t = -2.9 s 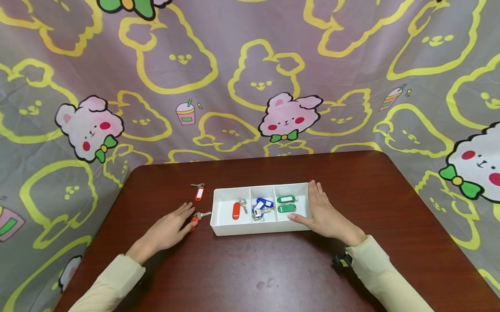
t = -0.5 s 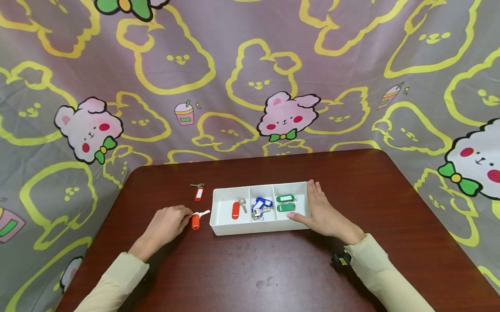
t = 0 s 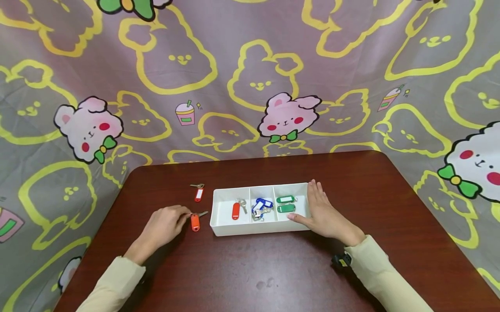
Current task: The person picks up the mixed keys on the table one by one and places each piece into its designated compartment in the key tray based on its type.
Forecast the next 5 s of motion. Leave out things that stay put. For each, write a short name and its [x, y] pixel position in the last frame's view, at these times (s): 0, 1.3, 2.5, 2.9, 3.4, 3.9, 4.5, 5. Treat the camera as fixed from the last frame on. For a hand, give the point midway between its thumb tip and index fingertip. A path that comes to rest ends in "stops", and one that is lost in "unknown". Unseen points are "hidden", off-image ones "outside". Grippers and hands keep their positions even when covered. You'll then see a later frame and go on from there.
key with red tag: [195, 221] [201, 215] [202, 205] [203, 202] [209, 198] [217, 196] [225, 195] [230, 191]
left hand: [188, 217] [196, 212] [197, 202] [198, 199] [205, 195] [213, 193] [221, 190] [226, 186]

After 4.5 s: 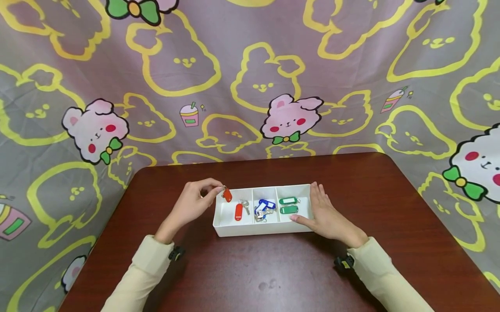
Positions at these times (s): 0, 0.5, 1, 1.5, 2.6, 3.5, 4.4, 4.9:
key with red tag: [227, 195] [232, 191] [235, 190] [241, 191] [246, 195] [246, 198] [244, 208] [244, 208]
left hand: [223, 190] [228, 187] [233, 187] [239, 188] [243, 190] [243, 194] [235, 188] [224, 184]

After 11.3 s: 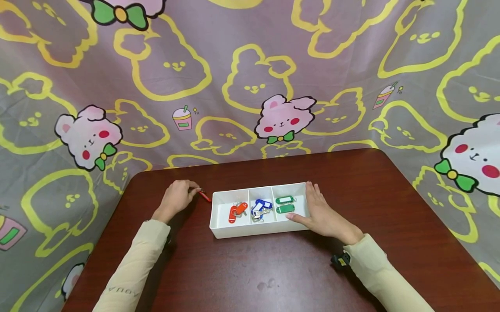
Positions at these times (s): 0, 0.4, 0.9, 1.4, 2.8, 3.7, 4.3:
key with white-labeled red tag: [205, 195] [205, 194] [203, 192] [206, 191] [217, 189] [225, 192] [232, 196]
left hand: [198, 190] [198, 188] [199, 187] [202, 185] [215, 182] [223, 184] [232, 187]

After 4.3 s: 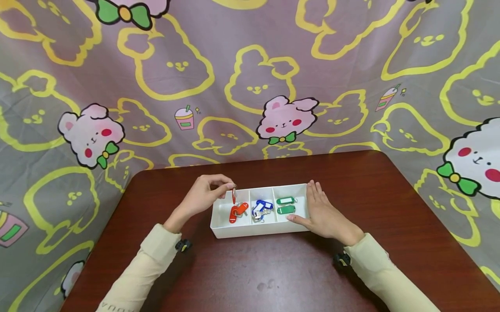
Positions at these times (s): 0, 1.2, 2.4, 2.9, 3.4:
key with white-labeled red tag: [234, 196] [240, 198] [240, 201] [242, 218] [242, 218]
left hand: [234, 187] [241, 190] [240, 197] [239, 195] unknown

